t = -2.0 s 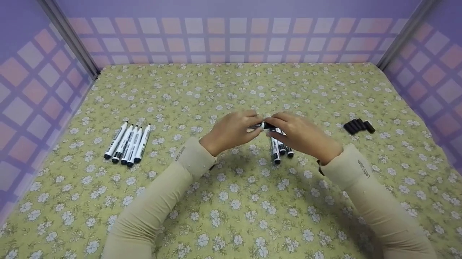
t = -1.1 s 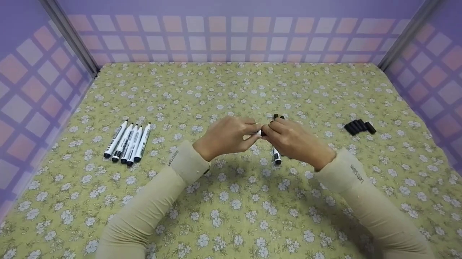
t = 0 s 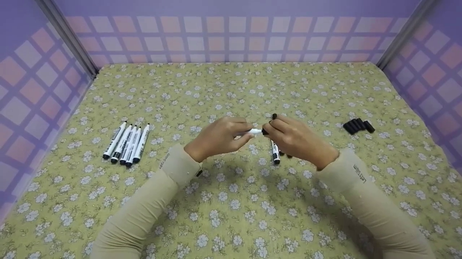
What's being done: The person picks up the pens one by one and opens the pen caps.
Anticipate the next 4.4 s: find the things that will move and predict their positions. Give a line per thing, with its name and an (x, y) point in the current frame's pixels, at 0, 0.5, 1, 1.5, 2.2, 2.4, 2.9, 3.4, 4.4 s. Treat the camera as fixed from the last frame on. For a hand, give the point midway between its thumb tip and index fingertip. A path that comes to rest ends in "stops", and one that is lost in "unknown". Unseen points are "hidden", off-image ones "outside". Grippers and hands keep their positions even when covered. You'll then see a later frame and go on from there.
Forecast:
white marker pen: (245, 132) (231, 128) (204, 122) (172, 124) (151, 135) (149, 138) (147, 142) (146, 144) hidden
black pen cap: (265, 132) (267, 130) (269, 130) (270, 130) (269, 132) (269, 132) (269, 133) (270, 133) (278, 126)
left hand: (251, 131) (238, 127) (210, 117) (177, 111) (151, 126) (148, 129) (145, 132) (146, 132) (163, 122)
right hand: (263, 128) (265, 128) (267, 129) (267, 130) (266, 131) (266, 131) (266, 133) (266, 133) (274, 126)

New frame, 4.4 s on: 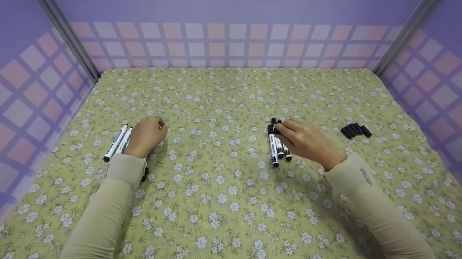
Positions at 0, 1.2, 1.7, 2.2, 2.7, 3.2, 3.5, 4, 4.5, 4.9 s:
black pen cap: (276, 129) (322, 112) (337, 118) (340, 124) (342, 128) (341, 130) (340, 131) (341, 135) (341, 135) hidden
left hand: (163, 125) (212, 138) (222, 144) (223, 146) (224, 149) (230, 149) (235, 148) (247, 139) (257, 134) (265, 132)
right hand: (273, 130) (314, 109) (329, 117) (334, 124) (336, 129) (337, 131) (337, 130) (338, 123) (336, 123) (330, 121)

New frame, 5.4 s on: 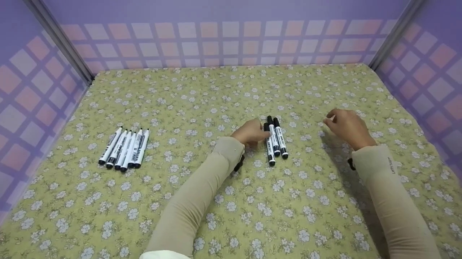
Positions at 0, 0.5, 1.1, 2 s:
white marker pen: (269, 147) (269, 148) (263, 146) (260, 142)

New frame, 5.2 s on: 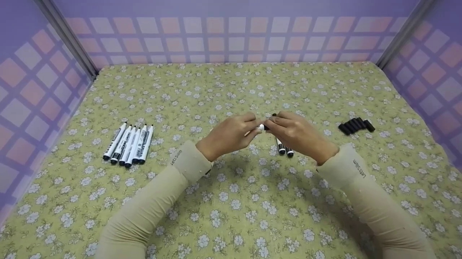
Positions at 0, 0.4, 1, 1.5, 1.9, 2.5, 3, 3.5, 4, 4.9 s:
white marker pen: (254, 128) (255, 129) (246, 126) (216, 117) (188, 118) (163, 133) (154, 140) (153, 142) (153, 144) (153, 147)
black pen cap: (266, 127) (268, 127) (271, 125) (273, 126) (275, 126) (274, 127) (274, 128) (274, 128) (275, 128) (283, 125)
left hand: (260, 124) (260, 125) (248, 124) (220, 114) (196, 115) (170, 120) (158, 130) (156, 132) (155, 132) (162, 128)
right hand: (263, 123) (265, 124) (268, 124) (269, 124) (271, 124) (270, 125) (270, 126) (269, 126) (271, 127) (279, 124)

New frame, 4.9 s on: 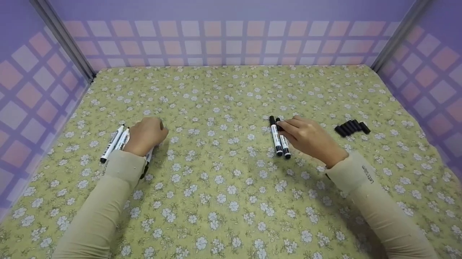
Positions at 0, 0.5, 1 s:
black pen cap: (280, 127) (292, 121) (306, 118)
left hand: (160, 130) (183, 136) (212, 141)
right hand: (276, 126) (287, 121) (299, 117)

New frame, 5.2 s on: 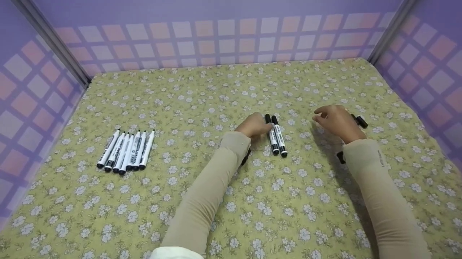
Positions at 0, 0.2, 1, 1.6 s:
white marker pen with black cap: (272, 135) (272, 135) (267, 137) (261, 136)

